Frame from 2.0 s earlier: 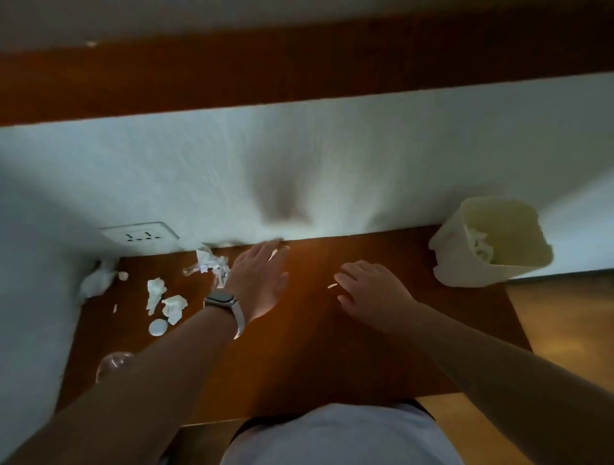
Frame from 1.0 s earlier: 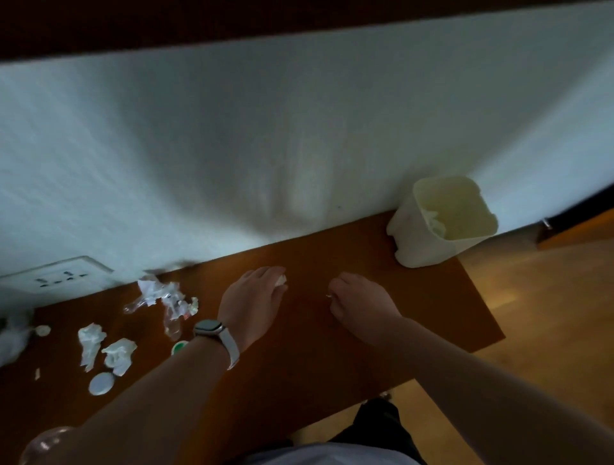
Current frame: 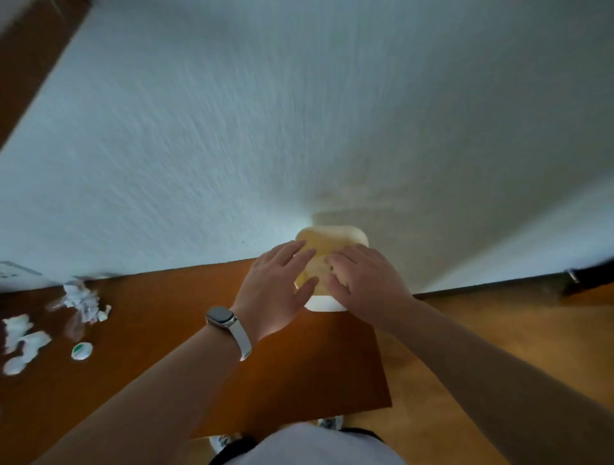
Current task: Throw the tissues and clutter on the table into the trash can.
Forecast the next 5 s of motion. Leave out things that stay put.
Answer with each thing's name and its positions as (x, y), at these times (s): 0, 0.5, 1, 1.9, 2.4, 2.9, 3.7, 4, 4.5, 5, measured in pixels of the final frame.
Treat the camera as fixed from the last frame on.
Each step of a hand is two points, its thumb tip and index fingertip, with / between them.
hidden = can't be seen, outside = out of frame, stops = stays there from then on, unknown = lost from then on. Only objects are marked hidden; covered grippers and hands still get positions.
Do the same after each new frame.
clear plastic cup: outside outside outside outside (18, 360) (212, 271) hidden hidden hidden hidden
green and white bottle cap: (82, 351) (82, 351) (82, 351) (86, 361) (93, 345) (257, 279) hidden hidden hidden hidden
left hand: (316, 278)/(313, 250) (178, 322)/(169, 293) (22, 403)/(14, 372) outside (7, 394)/outside (200, 302)/(198, 278) (297, 285)/(291, 254) (235, 304)/(227, 271) (71, 355)/(68, 320) outside
right hand: (331, 273)/(332, 266) (195, 314)/(196, 287) (47, 381)/(64, 352) (79, 370)/(74, 359) (89, 362)/(80, 347) (252, 289)/(252, 275) (334, 275)/(334, 260) (262, 289)/(262, 264) (86, 347)/(102, 313) (40, 353)/(45, 326)

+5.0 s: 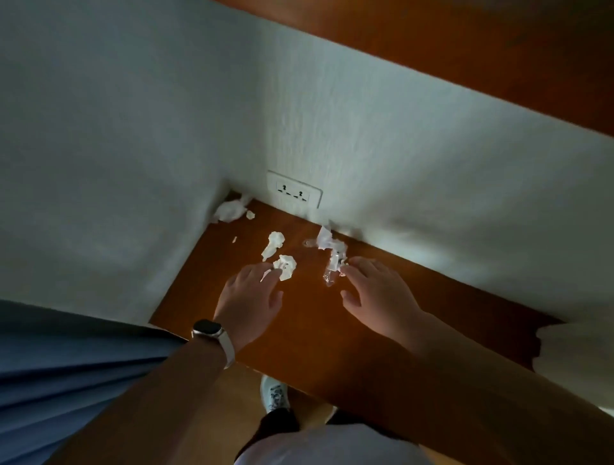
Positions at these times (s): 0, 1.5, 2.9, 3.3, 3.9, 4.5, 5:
white bottle cap: (266, 275) (382, 288) hidden hidden hidden hidden hidden
crumpled clear plastic wrapper: (330, 250) (451, 289) hidden outside stops
crumpled white tissue: (285, 267) (285, 267) (285, 267) (285, 267) (285, 267) (285, 267) (293, 283)
left hand: (280, 292)/(277, 272) (384, 302)/(386, 282) outside (571, 367)/(560, 332) (374, 329)/(371, 300) (293, 285)/(293, 259) (288, 287)/(291, 276)
right hand: (342, 293)/(344, 268) (462, 300)/(468, 286) outside outside/(599, 327) (415, 333)/(410, 302) (347, 285)/(349, 270) (345, 280)/(344, 274)

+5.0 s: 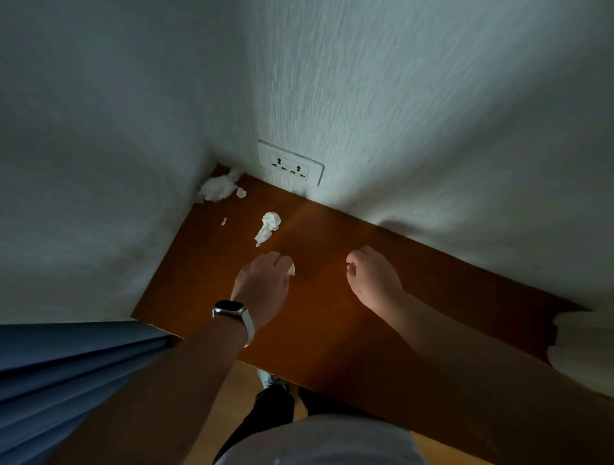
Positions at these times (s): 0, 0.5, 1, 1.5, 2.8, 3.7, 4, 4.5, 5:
small torn paper scrap: (349, 268) (446, 303) (579, 351) outside hidden hidden hidden hidden hidden
crumpled white tissue: (291, 269) (305, 270) (463, 301) outside hidden hidden hidden hidden hidden
long twisted white tissue: (268, 227) (268, 227) (268, 227) (268, 227) (268, 227) (268, 227) (266, 249) (303, 265) (490, 300)
tiny white sliver: (224, 221) (224, 221) (224, 221) (224, 221) (224, 221) (224, 221) (224, 219) (251, 236) (436, 268)
left hand: (285, 276)/(288, 263) (305, 276)/(306, 262) (471, 310)/(472, 295) outside (414, 311)/(409, 275) (221, 226)/(213, 215) (218, 219)/(219, 220) (247, 237)/(248, 237) (433, 268)/(429, 273)
right hand: (349, 265)/(347, 259) (372, 279)/(371, 270) (529, 328)/(527, 325) outside (454, 321)/(441, 279) (261, 241)/(256, 213) (272, 250)/(266, 239) (305, 271)/(305, 256) (499, 308)/(501, 293)

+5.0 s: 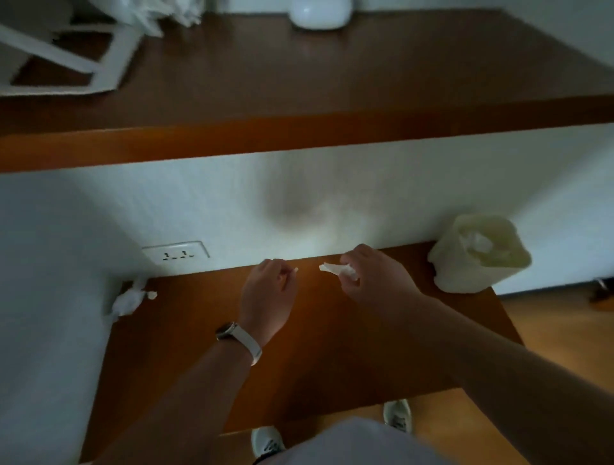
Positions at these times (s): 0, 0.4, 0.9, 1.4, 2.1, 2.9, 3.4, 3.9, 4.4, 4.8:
long twisted white tissue: (339, 270) (482, 249) (511, 240) hidden hidden hidden hidden hidden hidden hidden
tiny white sliver: (296, 269) (448, 243) hidden hidden hidden hidden hidden hidden hidden hidden
large white tissue wad: (128, 301) (128, 301) (128, 301) (128, 301) (128, 301) (128, 301) (133, 299) (126, 323) (245, 262) (446, 239)
small white paper ball: (152, 294) (152, 294) (152, 294) (152, 294) (152, 294) (152, 294) (155, 297) (181, 301) (297, 253) (453, 246)
left hand: (292, 270)/(292, 275) (443, 246)/(447, 247) (487, 248)/(482, 246) (456, 260)/(444, 238) (262, 312)/(250, 291) (141, 312)/(125, 289) (141, 312)/(131, 306) (148, 331)/(131, 323) (256, 269)/(242, 256) (417, 253)/(403, 235)
right hand: (341, 272)/(341, 262) (492, 252)/(488, 243) (524, 244)/(512, 233) (476, 246)/(463, 231) (289, 295)/(280, 274) (157, 309)/(151, 297) (161, 301)/(157, 298) (183, 306)/(180, 303) (294, 258)/(295, 254) (457, 253)/(461, 249)

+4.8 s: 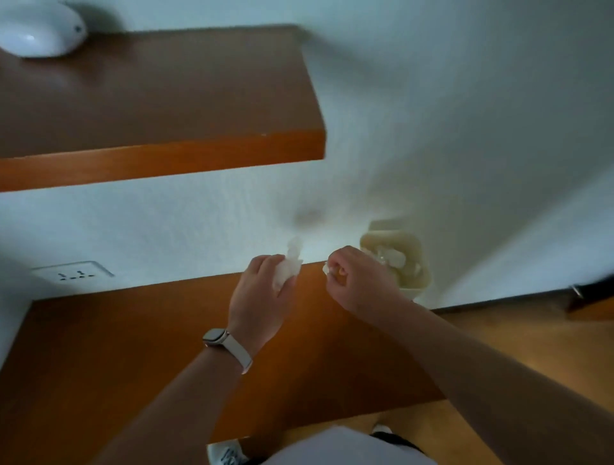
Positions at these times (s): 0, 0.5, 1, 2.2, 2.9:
large white tissue wad: (287, 268) (452, 254) (462, 246) (469, 225) (469, 225)
small white paper ball: (328, 269) (435, 267) hidden hidden hidden
cream plastic trash can: (395, 263) (395, 263) (395, 263) (385, 269) (365, 260)
left hand: (293, 276)/(282, 257) (402, 268)/(389, 247) (404, 271)/(395, 250) (367, 264)/(357, 249) (343, 262)/(334, 246)
right hand: (331, 276)/(333, 273) (437, 271)/(437, 267) (425, 274)/(420, 263) (419, 278)/(411, 264) (412, 277)/(401, 258)

